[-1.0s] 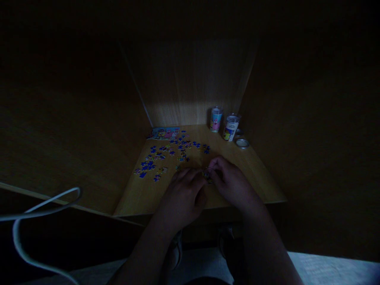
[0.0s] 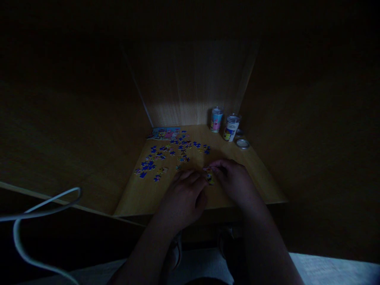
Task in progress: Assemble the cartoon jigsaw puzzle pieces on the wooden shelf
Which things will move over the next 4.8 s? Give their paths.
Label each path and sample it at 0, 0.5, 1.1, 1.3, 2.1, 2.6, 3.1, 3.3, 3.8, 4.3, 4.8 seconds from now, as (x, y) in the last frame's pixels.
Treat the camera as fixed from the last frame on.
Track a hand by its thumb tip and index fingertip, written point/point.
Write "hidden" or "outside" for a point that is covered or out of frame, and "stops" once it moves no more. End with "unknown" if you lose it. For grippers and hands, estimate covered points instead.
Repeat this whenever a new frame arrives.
yellow puzzle piece: hidden hidden hidden hidden hidden (190, 177) (190, 177) (190, 177) (201, 177) (202, 173) (204, 171)
left hand: (200, 193)/(211, 187) (201, 193)/(210, 189) (201, 194)/(212, 188) (201, 193)/(211, 187) (193, 186)/(207, 175) (181, 177)/(181, 172) (192, 182)/(189, 178) (192, 182)/(190, 178) (197, 177)/(203, 176) (196, 176)/(200, 172) (196, 178)/(202, 174)
right hand: (214, 168)/(209, 170) (214, 170)/(208, 171) (211, 170)/(207, 172) (211, 171)/(206, 172) (215, 169)/(209, 171) (216, 167)/(211, 168) (214, 168)/(209, 170) (215, 168)/(209, 170) (209, 178)/(202, 175) (206, 175)/(204, 177) (207, 173)/(205, 172)

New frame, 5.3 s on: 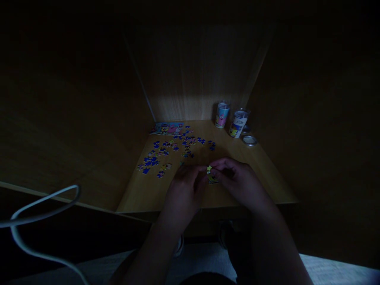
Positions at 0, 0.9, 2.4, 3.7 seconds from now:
yellow puzzle piece: (209, 169) (208, 169) (219, 173) (217, 177)
left hand: (204, 177)/(208, 172) (205, 177)/(209, 171) (212, 186)/(218, 188) (210, 187)/(215, 190)
right hand: (212, 171)/(210, 169) (215, 169)/(210, 169) (222, 172)/(220, 174) (221, 177)/(219, 179)

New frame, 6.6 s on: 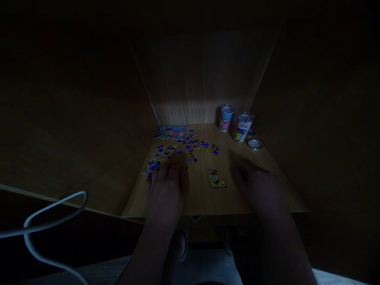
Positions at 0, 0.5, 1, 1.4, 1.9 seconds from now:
left hand: (183, 174)/(180, 170) (190, 176)/(187, 173) (197, 183)/(191, 195) (198, 183)/(192, 196) (197, 178)/(191, 189)
right hand: (236, 170)/(239, 169) (236, 170)/(239, 170) (236, 170)/(239, 171) (234, 172)/(242, 182) (233, 173)/(240, 181)

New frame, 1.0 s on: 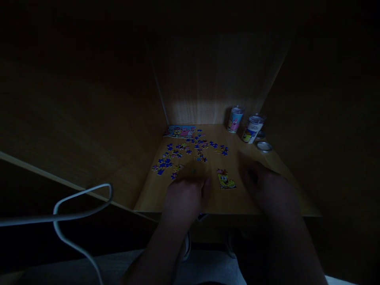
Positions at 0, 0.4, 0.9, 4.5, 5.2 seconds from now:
yellow puzzle piece: hidden hidden hidden (183, 147) (228, 165)
right hand: (245, 171)/(248, 172) (243, 172)/(250, 183) (242, 174)/(248, 182) (186, 147)/(186, 146) (229, 166)/(227, 164)

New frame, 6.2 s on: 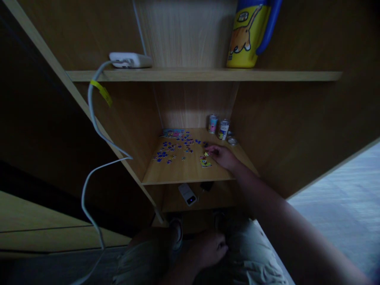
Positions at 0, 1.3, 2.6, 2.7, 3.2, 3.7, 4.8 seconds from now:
left hand: (228, 255)/(227, 256) (201, 162)/(203, 162) (202, 164)/(203, 162) (202, 164)/(203, 162) (202, 163)/(203, 162) (202, 163)/(202, 162) (197, 159)/(200, 159)
right hand: (208, 153)/(205, 151) (207, 153)/(208, 152) (207, 158)/(205, 159) (207, 159)/(205, 159) (205, 159)/(205, 159) (207, 158)/(205, 159) (213, 154)/(210, 157)

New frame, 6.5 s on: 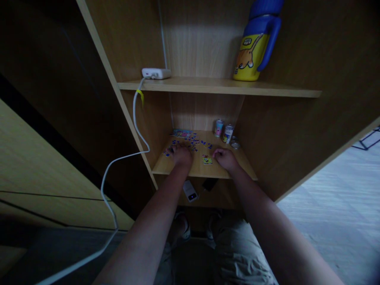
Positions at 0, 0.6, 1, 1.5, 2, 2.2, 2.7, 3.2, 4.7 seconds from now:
blue and yellow puzzle piece: hidden hidden (201, 151) (206, 154) (209, 153) stops
left hand: (187, 151)/(185, 146) (184, 149)/(183, 147) (197, 151)/(200, 150) (201, 153)/(204, 154) (206, 159)/(207, 160) stops
right hand: (216, 155)/(212, 158) (216, 155)/(212, 158) (212, 153)/(210, 153) (207, 155)/(207, 157) (210, 152)/(210, 154) (210, 153)/(211, 154) (209, 155)/(208, 155) (208, 156)/(208, 156) (211, 154)/(212, 158)

